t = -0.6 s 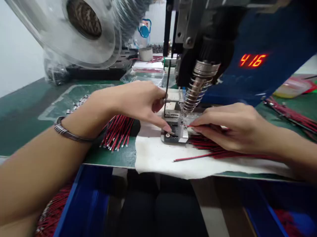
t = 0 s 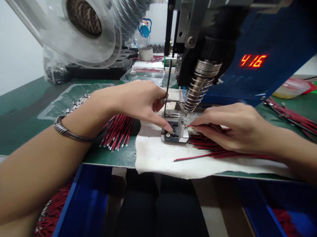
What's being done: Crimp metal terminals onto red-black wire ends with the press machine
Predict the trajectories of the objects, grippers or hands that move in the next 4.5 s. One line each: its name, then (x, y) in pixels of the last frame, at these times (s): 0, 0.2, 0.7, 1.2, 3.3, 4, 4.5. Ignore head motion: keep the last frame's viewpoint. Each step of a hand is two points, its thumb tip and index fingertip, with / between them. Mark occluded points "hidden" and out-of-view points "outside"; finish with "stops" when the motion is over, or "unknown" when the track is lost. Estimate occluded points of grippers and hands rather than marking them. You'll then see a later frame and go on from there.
right hand: (199, 129)/(193, 130) (199, 129)/(193, 131) (199, 130)/(193, 131) (199, 130)/(193, 130) (198, 137)/(193, 135) stops

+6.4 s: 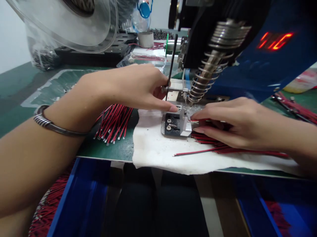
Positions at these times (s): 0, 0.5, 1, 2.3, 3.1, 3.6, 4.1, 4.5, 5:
red-black wire: (198, 122) (207, 120) (210, 123) (203, 126) (200, 129) stops
left hand: (175, 110)/(160, 101) (177, 111)/(160, 101) (177, 111)/(160, 102) (180, 115)/(154, 101) (181, 111)/(156, 102) unknown
right hand: (200, 132)/(192, 126) (212, 123)/(201, 121) (214, 126)/(210, 129) (208, 128)/(201, 129) (206, 131)/(201, 133) (203, 133)/(199, 134) (202, 134)/(197, 134) stops

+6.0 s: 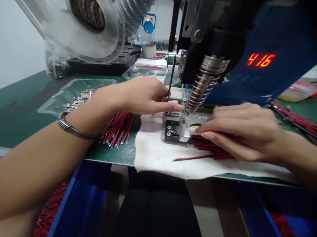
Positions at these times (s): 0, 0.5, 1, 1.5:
red-black wire: (201, 134) (198, 136) (196, 137) (196, 138)
right hand: (204, 137)/(201, 138) (202, 138)/(200, 139) (200, 140)/(198, 141) (198, 142)/(195, 142)

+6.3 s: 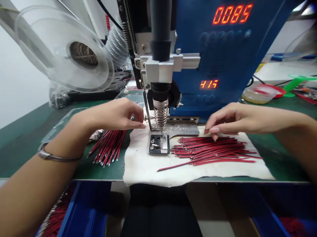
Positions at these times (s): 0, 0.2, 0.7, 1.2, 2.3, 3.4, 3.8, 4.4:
red-black wire: (207, 132) (201, 136) (185, 141) (180, 136) (185, 141) (184, 137) (181, 136) (178, 135)
small metal terminal: hidden hidden hidden hidden (155, 149) (148, 133) (152, 132) (158, 135)
left hand: (144, 124)/(139, 125) (119, 129)/(114, 133) (80, 129)/(76, 127) (92, 134)/(91, 135) (155, 151)/(157, 149) (150, 127)/(144, 129) (152, 129)/(149, 129) (159, 135)/(157, 136)
right hand: (213, 134)/(206, 137) (208, 135)/(205, 136) (185, 144)/(187, 143) (176, 140)/(175, 140) (176, 143)/(173, 146) (175, 139)/(172, 143) (172, 138)/(169, 139) (171, 138)/(170, 140)

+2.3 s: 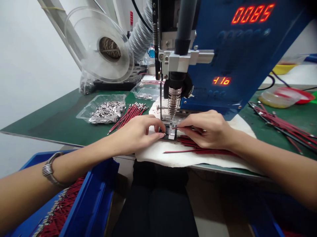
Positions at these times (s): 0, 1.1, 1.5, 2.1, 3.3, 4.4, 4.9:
red-black wire: (191, 128) (190, 125) (188, 124) (186, 123) (182, 150) (185, 150) (189, 156)
red-black wire: (190, 151) (190, 151) (190, 151) (190, 151) (190, 151) (176, 149) (176, 152)
small metal terminal: (164, 133) (160, 117) (163, 117) (168, 121) (166, 120) (168, 121) (169, 120)
left hand: (163, 134)/(165, 134) (162, 111)/(157, 114) (163, 115)/(160, 116) (169, 120)/(167, 122) (167, 120)/(164, 121) (170, 119)/(168, 119) (171, 120)/(168, 121)
right hand: (183, 129)/(180, 131) (183, 126)/(179, 129) (180, 125)/(177, 126) (178, 125)/(178, 127) (177, 152)/(175, 154) (183, 150)/(175, 151) (186, 153)/(181, 157)

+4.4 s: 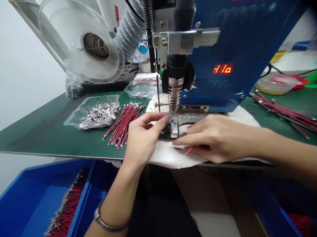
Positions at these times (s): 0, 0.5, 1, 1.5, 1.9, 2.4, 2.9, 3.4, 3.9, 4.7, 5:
red-black wire: (191, 149) (196, 154) (196, 152) (196, 148) (195, 141) (198, 145) (200, 138) (197, 127) (195, 119) stops
red-black wire: (180, 148) (180, 151) (181, 150) (184, 146) (186, 141) (185, 144) hidden hidden hidden hidden hidden
right hand: (189, 149)/(180, 151) (193, 152)/(187, 157) (195, 150)/(188, 157) (196, 147)/(184, 152) (194, 143)/(190, 143) (193, 144)/(190, 146) (198, 134)/(199, 137) (189, 133)/(194, 133) (187, 120)/(185, 124) (186, 121)/(180, 124) (185, 122)/(179, 123)

